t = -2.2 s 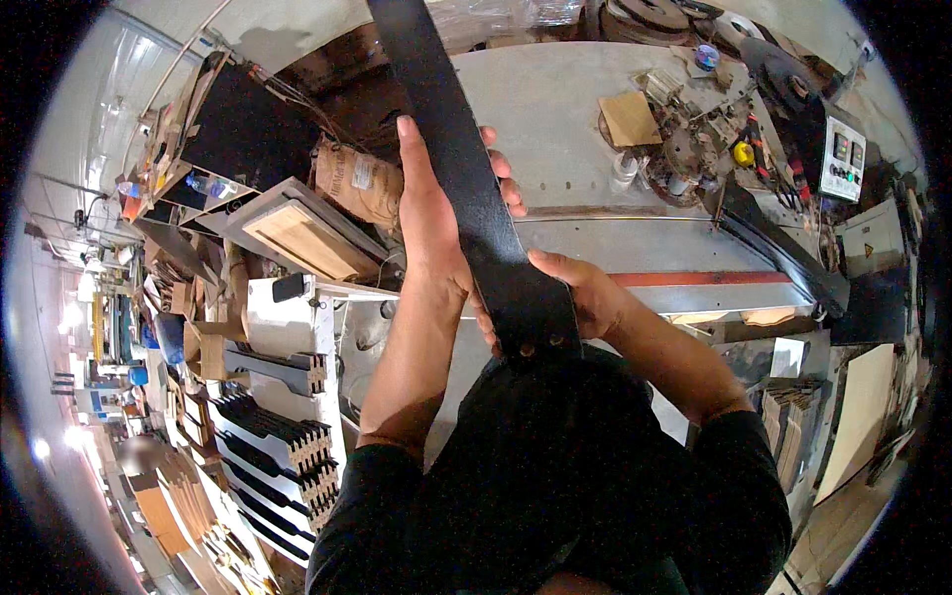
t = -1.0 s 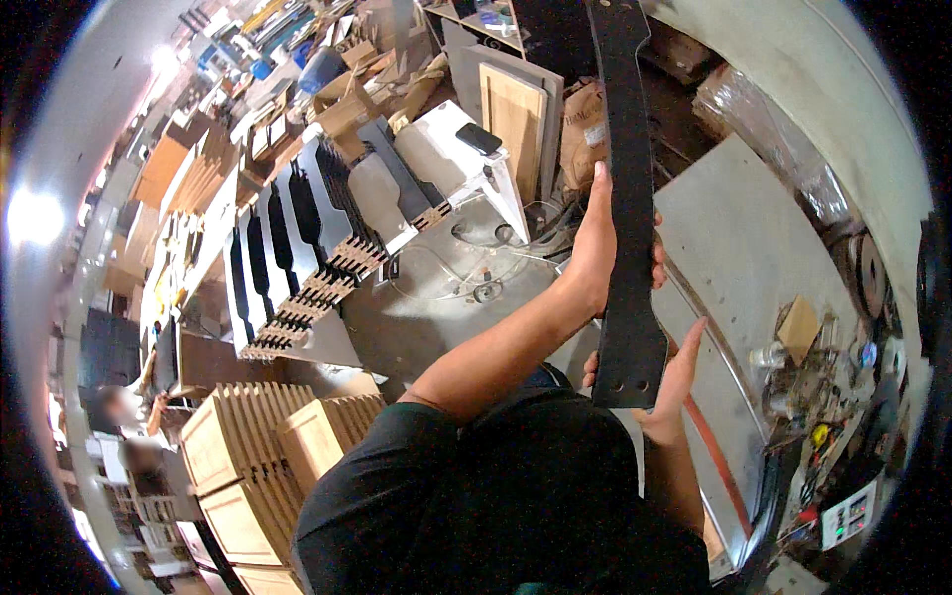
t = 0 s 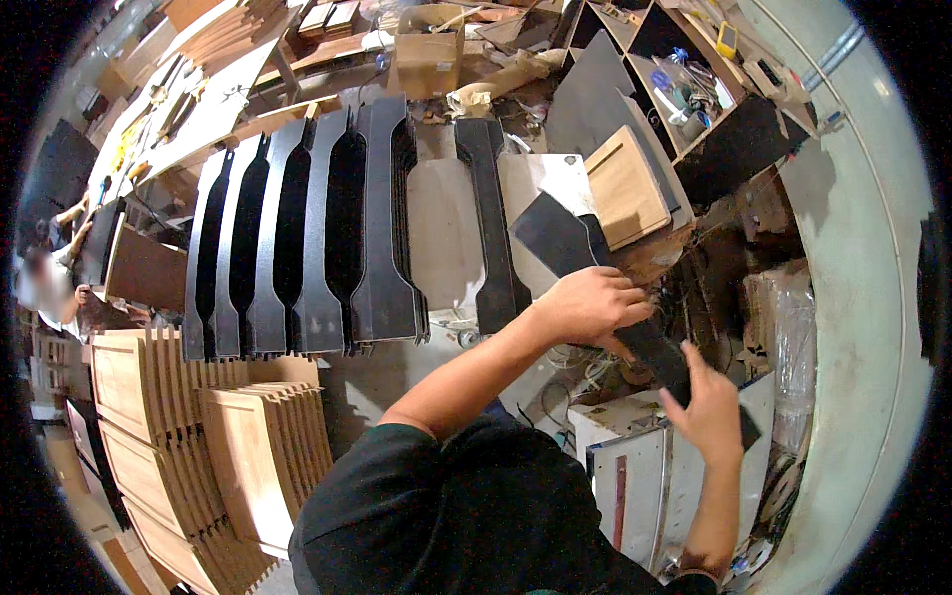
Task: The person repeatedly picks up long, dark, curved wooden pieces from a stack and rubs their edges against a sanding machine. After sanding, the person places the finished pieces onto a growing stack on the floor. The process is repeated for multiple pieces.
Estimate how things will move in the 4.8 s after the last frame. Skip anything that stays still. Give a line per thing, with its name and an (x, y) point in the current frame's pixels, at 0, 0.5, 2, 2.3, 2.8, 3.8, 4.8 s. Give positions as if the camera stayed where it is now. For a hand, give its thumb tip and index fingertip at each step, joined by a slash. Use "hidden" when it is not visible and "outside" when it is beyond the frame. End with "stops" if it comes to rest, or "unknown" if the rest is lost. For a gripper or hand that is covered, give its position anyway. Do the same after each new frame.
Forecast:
long dark curved wooden piece: (632, 327) (523, 215) hidden (496, 228) stops
left hand: (624, 354)/(640, 306) (502, 318)/(480, 270) (502, 337)/(498, 294) (581, 457)/(615, 433) (571, 511)/(610, 494) (567, 544)/(604, 542) (574, 556)/(609, 553)
right hand: (667, 396)/(693, 340) (519, 259)/(539, 242) (554, 357)/(578, 336) (642, 528)/(662, 526) outside outside outside

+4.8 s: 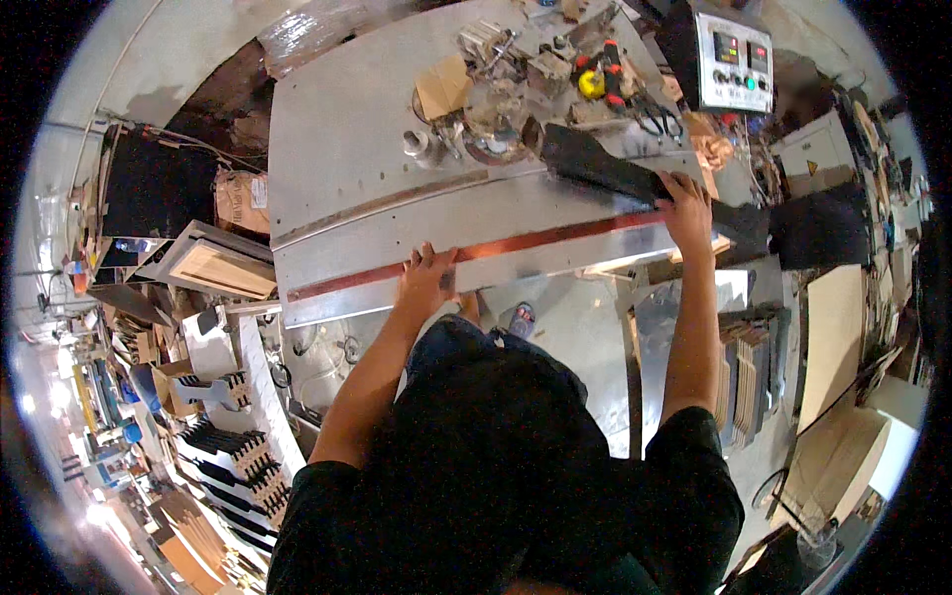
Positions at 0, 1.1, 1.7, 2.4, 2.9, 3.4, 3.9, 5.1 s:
long dark curved wooden piece: (657, 184) (584, 251) (552, 239) (519, 228) (553, 234) (569, 228) (555, 228) (475, 203)
left hand: (454, 299)/(454, 249) (449, 298)/(450, 247) (455, 297)/(451, 250) (442, 235)/(428, 200) (475, 227)/(456, 193) (489, 220)/(466, 187) (473, 226)/(446, 192) (421, 208)/(420, 174)
right hand: (663, 205)/(661, 171) (582, 263)/(578, 231) (544, 251)/(542, 220) (522, 252)/(534, 218) (536, 248)/(547, 219) (534, 237)/(545, 207) (514, 233)/(522, 203) (461, 224)/(479, 198)

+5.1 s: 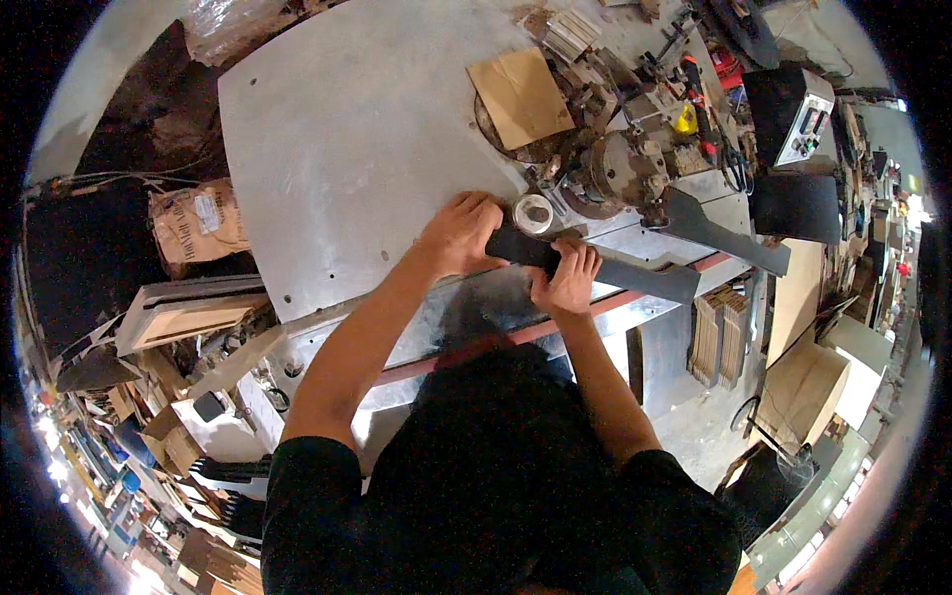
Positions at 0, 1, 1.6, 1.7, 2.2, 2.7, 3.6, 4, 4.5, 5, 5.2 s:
long dark curved wooden piece: (577, 263) (523, 244) (506, 236) (499, 234) (461, 228) (437, 236) (380, 265) (321, 332) (258, 507) (236, 502) (237, 494)
left hand: (500, 263)/(492, 217) (465, 246)/(464, 231) (455, 243)/(443, 217) (447, 243)/(434, 215) (412, 240)/(395, 208) (384, 253)/(360, 222) (350, 267)/(340, 235) (329, 321)/(304, 303) (257, 450)/(255, 448) (230, 469)/(237, 471) (235, 466)/(243, 471)
right hand: (533, 265)/(558, 239) (526, 265)/(560, 237) (559, 269)/(587, 235) (572, 268)/(607, 237) (575, 270)/(606, 249) (550, 262)/(577, 238) (501, 252)/(530, 226) (430, 228)/(433, 205) (404, 342)/(397, 336) (414, 314)/(410, 306) (420, 307)/(416, 303)

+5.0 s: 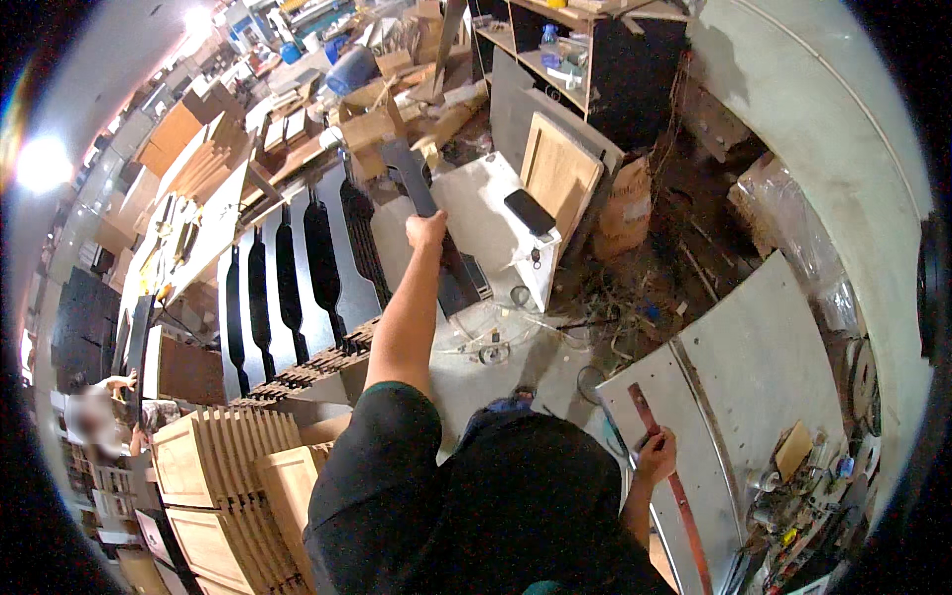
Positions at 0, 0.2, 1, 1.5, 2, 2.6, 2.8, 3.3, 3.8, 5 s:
long dark curved wooden piece: (745, 592) (745, 592) (745, 592) (745, 592) (745, 592) (745, 592) (745, 592) (745, 592) (745, 592) outside
left hand: (445, 214)/(431, 220) (436, 218)/(419, 224) (438, 220)/(423, 224) (441, 221)/(426, 227) (458, 212)/(421, 201) (680, 478)/(704, 450) (696, 514)/(718, 492) (691, 520)/(715, 503) stops
right hand: (660, 433)/(662, 428) (669, 436)/(671, 433) (673, 435)/(679, 435) (674, 437)/(681, 435) (666, 448)/(671, 446) (744, 537)/(755, 536) (781, 579)/(790, 585) (793, 581)/(798, 594) outside/(756, 592) outside

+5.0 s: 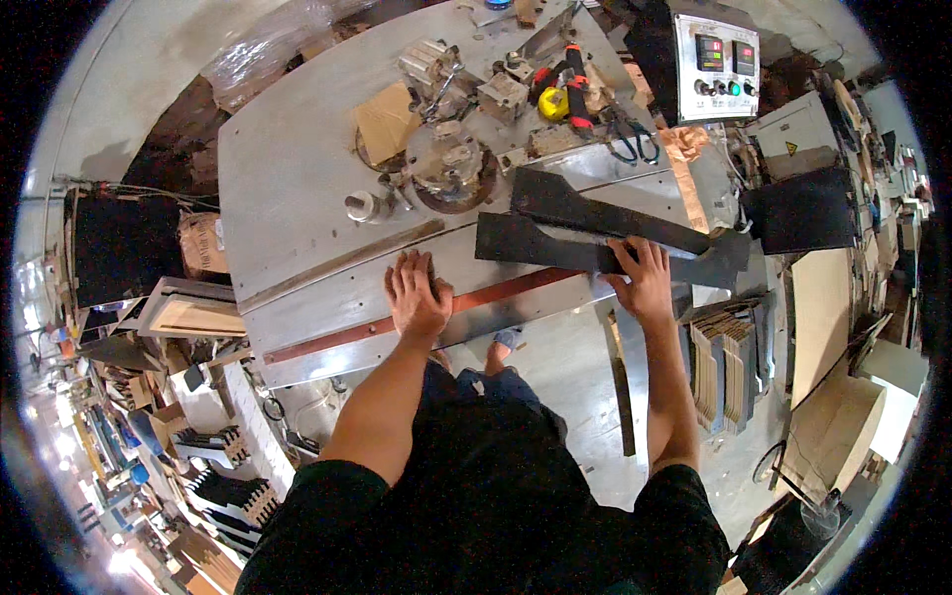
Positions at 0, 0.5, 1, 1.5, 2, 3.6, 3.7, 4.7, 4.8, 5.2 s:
long dark curved wooden piece: (613, 259) (536, 281) (508, 275) (509, 279) (525, 276) (400, 240) (399, 241) (377, 235) (372, 233) (355, 233)
left hand: (439, 283)/(424, 254) (404, 271)/(384, 254) (426, 264)/(408, 241) (437, 266)/(411, 240) (430, 266)/(405, 241) (358, 246)/(353, 213) (356, 246)/(350, 214) (355, 247)/(346, 232) (351, 247)/(341, 230) (356, 248)/(349, 221)
right hand: (607, 275)/(613, 240) (528, 294)/(534, 259) (503, 281)/(524, 249) (488, 280)/(505, 246) (475, 276)/(483, 246) (451, 271)/(462, 243) (450, 273)/(460, 245) (440, 265)/(450, 239) (443, 265)/(453, 236) (422, 260)/(426, 236)

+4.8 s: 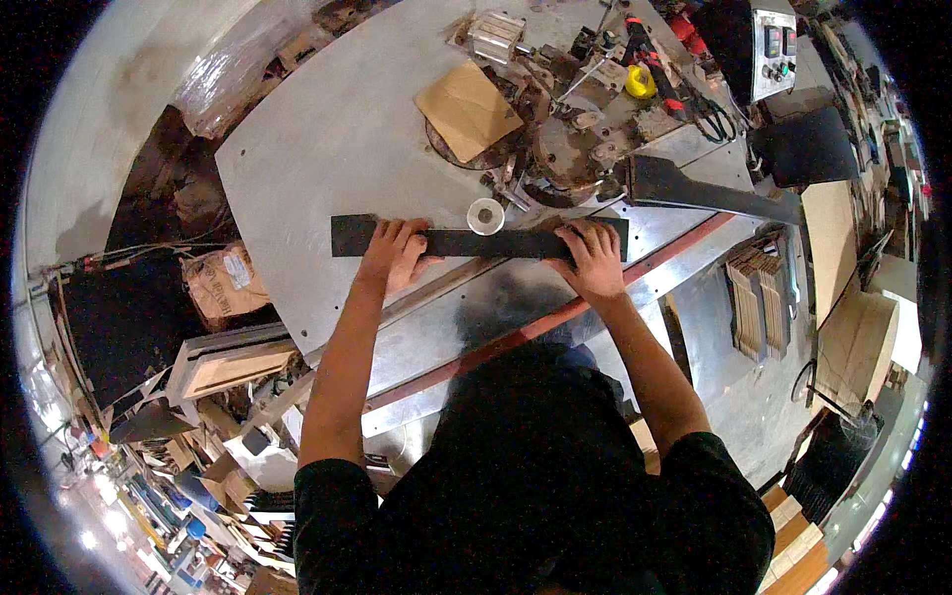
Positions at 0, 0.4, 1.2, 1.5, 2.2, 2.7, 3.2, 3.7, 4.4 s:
long dark curved wooden piece: (480, 242) (459, 246) (419, 259) (415, 266) (388, 285) (360, 291) (310, 407) (283, 483) (278, 520)
left hand: (436, 258)/(420, 242) (447, 259)/(431, 230) (440, 276)/(431, 238) (430, 284)/(422, 245) (394, 302)/(378, 268) (348, 317)/(328, 292) (331, 430)/(317, 424) (316, 491)/(291, 491) (284, 525)/(263, 518)
right hand: (552, 260)/(562, 229) (526, 259)/(532, 233) (546, 259)/(567, 241) (540, 267)/(557, 252) (514, 273)/(525, 258) (478, 243)/(492, 228) (444, 350)/(441, 344) (423, 362)/(418, 354) (300, 514)/(275, 506)

